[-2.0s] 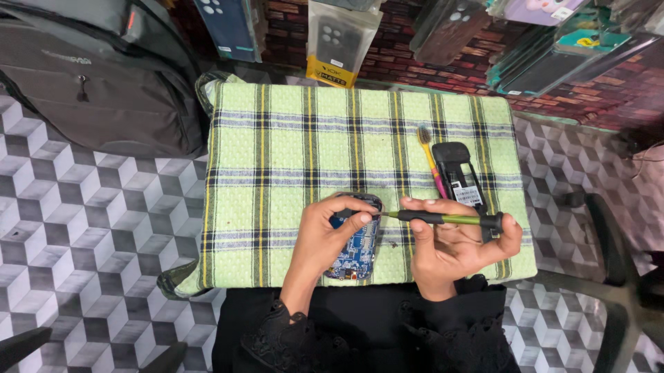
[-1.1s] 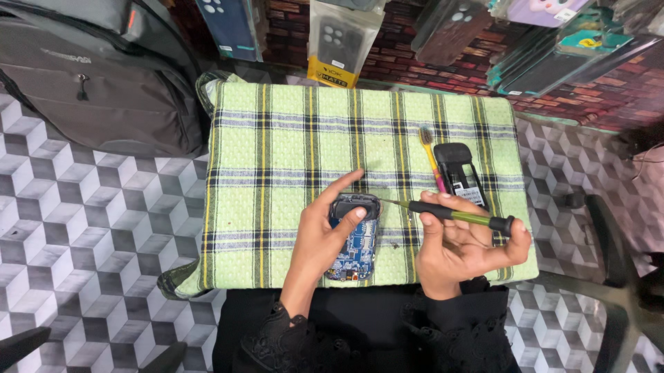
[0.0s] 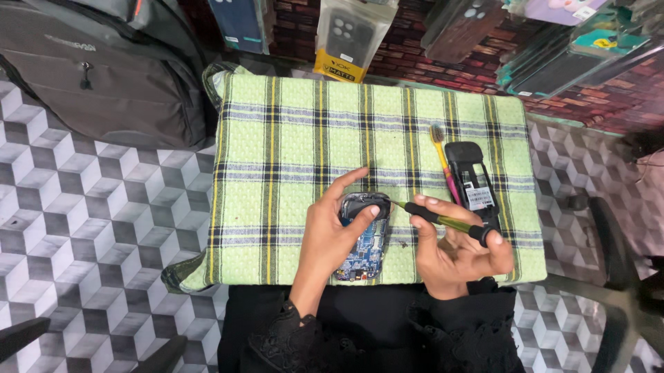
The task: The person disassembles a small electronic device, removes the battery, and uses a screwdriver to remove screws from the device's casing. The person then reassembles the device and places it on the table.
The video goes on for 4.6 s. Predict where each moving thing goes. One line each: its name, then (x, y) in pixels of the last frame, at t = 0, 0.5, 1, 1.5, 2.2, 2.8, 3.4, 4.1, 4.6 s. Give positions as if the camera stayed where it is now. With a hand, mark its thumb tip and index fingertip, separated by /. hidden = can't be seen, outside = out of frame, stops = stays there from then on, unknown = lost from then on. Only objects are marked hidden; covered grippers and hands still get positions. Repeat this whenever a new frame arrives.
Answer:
opened phone with blue circuit board: (363, 237) (363, 240) (362, 240) (362, 243) (363, 248) (362, 254) (360, 257) (359, 246) (361, 239)
green and black screwdriver: (441, 220) (430, 222) (429, 222) (435, 219) (429, 216) (417, 204) (419, 203) (407, 195) (413, 195)
left hand: (376, 209)/(366, 169) (377, 211)/(367, 171) (376, 212)/(367, 173) (378, 215)/(369, 174) (378, 213)/(370, 176) (373, 220)/(363, 189) (370, 224)/(364, 195) (359, 214)/(354, 192) (358, 208)/(354, 185)
right hand: (418, 213)/(482, 228) (412, 220)/(458, 229) (420, 215)/(463, 224) (413, 216)/(471, 223) (398, 209)/(463, 211) (413, 217)/(448, 203) (415, 205)/(450, 188) (402, 201)/(434, 178) (411, 206)/(439, 193)

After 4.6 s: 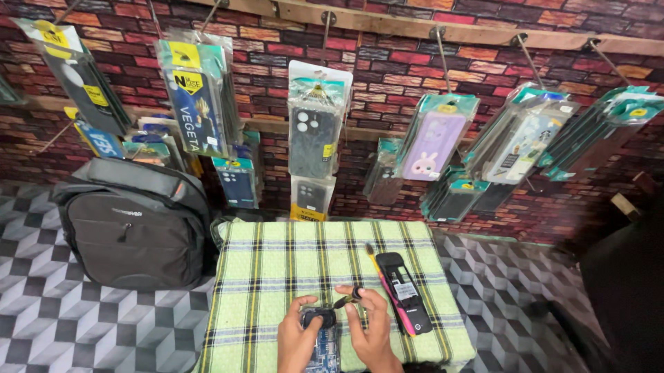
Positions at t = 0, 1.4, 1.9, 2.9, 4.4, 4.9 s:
green and black screwdriver: (347, 299) (364, 282) (367, 283) (368, 291) (344, 308) (345, 307)
left hand: (318, 318)/(314, 300) (313, 312)/(314, 300) (322, 313)/(326, 301) (326, 314)/(323, 295) (329, 322)/(328, 306) (329, 323)/(328, 306)
right hand: (348, 309)/(361, 296) (355, 288)/(381, 265) (359, 289)/(395, 266) (356, 300)/(392, 278) (340, 316)/(366, 300) (345, 315)/(365, 296)

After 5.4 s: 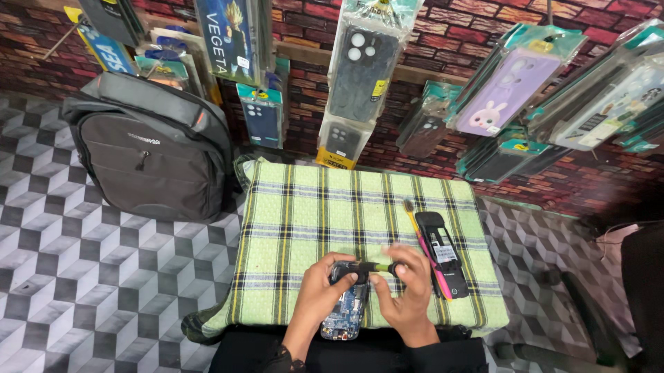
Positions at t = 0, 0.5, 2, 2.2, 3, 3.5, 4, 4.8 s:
opened phone with blue circuit board: (344, 301) (344, 304) (344, 306) (344, 305) (348, 306) (347, 305) (346, 306) (331, 291)
green and black screwdriver: (372, 267) (367, 270) (373, 266) (380, 263) (380, 256) (384, 252) (385, 262) (404, 244)
left hand: (356, 276)/(355, 260) (356, 277)/(354, 263) (356, 279)/(354, 265) (356, 278)/(355, 262) (359, 279)/(356, 265) (359, 277)/(357, 264) (359, 279)/(356, 264) (333, 260)/(328, 246)
right hand: (377, 271)/(398, 266) (369, 273)/(394, 262) (374, 270)/(396, 257) (370, 269)/(404, 253) (374, 265)/(402, 242) (384, 263)/(409, 242) (374, 266)/(406, 249) (397, 250)/(431, 238)

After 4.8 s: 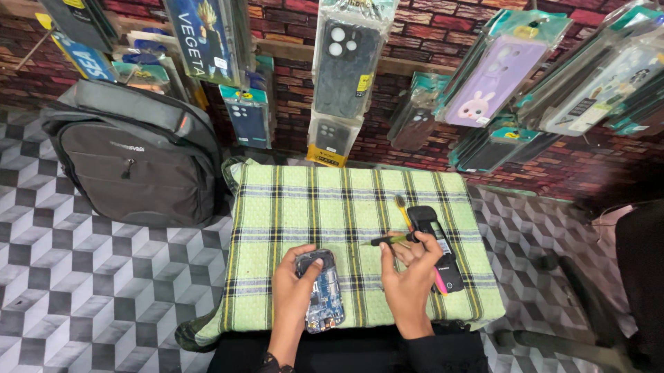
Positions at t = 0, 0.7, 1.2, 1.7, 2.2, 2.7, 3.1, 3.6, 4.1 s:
opened phone with blue circuit board: (321, 291) (324, 294) (325, 297) (326, 296) (326, 296) (336, 300) stops
green and black screwdriver: (391, 239) (388, 244) (380, 258) (382, 257) (384, 257) (375, 263) (372, 268) (366, 275) (360, 271)
left hand: (321, 260)/(316, 246) (330, 264)/(329, 252) (333, 267)/(335, 262) (335, 267)/(336, 263) (337, 269)/(338, 263) (345, 277)/(344, 253) (346, 278)/(347, 255) (346, 279)/(347, 257) (350, 283)/(350, 261)
right hand: (384, 247)/(418, 232) (379, 252)/(415, 236) (373, 265)/(408, 253) (375, 265)/(411, 251) (377, 265)/(414, 251) (370, 270)/(406, 260) (369, 274)/(405, 268) (364, 279)/(395, 276) (350, 285)/(384, 272)

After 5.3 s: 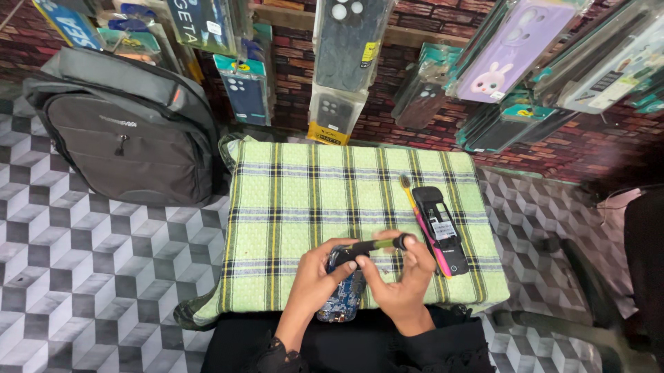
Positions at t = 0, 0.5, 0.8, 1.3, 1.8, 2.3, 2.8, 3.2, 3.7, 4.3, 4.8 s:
green and black screwdriver: (373, 246) (369, 256) (367, 257) (358, 257) (370, 248) (371, 251) (367, 251) (372, 248) (407, 225) (391, 225) (399, 224)
left hand: (357, 266)/(359, 245) (356, 264)/(357, 244) (356, 267)/(358, 245) (355, 264)/(357, 243) (359, 263)/(357, 245) (356, 265)/(357, 245) (356, 266)/(356, 247) (355, 266)/(356, 247) (338, 252)/(336, 233) (335, 250)/(333, 233) (328, 242)/(331, 227)
right hand: (362, 255)/(402, 238) (356, 259)/(398, 249) (354, 261)/(394, 255) (354, 260)/(383, 254) (359, 259)/(396, 245) (359, 254)/(395, 244) (362, 258)/(389, 251) (364, 251)/(400, 238) (394, 230)/(436, 224) (379, 229)/(412, 225) (389, 227)/(428, 222)

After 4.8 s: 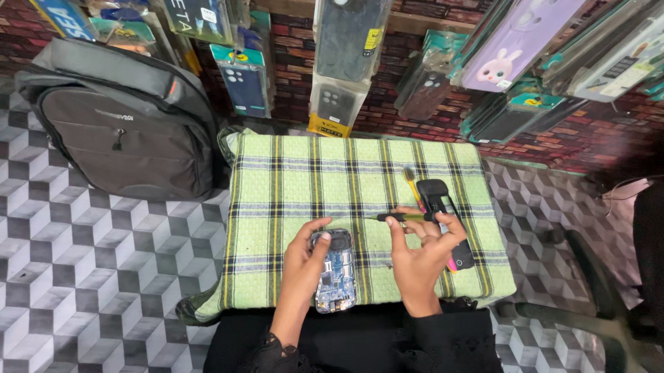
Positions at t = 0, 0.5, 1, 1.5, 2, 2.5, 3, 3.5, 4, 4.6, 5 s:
opened phone with blue circuit board: (334, 271) (334, 270) (337, 270) (339, 268) (338, 268) (343, 267) (341, 267) (339, 267) (335, 262) (338, 259) (337, 256)
green and black screwdriver: (403, 218) (400, 220) (398, 229) (416, 225) (418, 225) (420, 225) (420, 225) (421, 224) (494, 228) hidden hidden
left hand: (329, 236)/(332, 221) (328, 235)/(333, 223) (348, 240)/(348, 235) (349, 223)/(342, 242) (364, 239)/(352, 240) (369, 235)/(354, 242) (347, 236)/(354, 236) (342, 231)/(346, 230) (335, 231)/(331, 209) (333, 246)/(323, 204) (327, 252)/(321, 205)
right hand: (391, 220)/(432, 215) (396, 219)/(426, 216) (399, 231)/(436, 222) (420, 227)/(460, 220) (421, 226)/(458, 219) (422, 225)/(458, 218) (419, 225)/(457, 217) (422, 226)/(460, 217) (487, 226)/(499, 209) (432, 237)/(473, 208) (436, 227)/(471, 206)

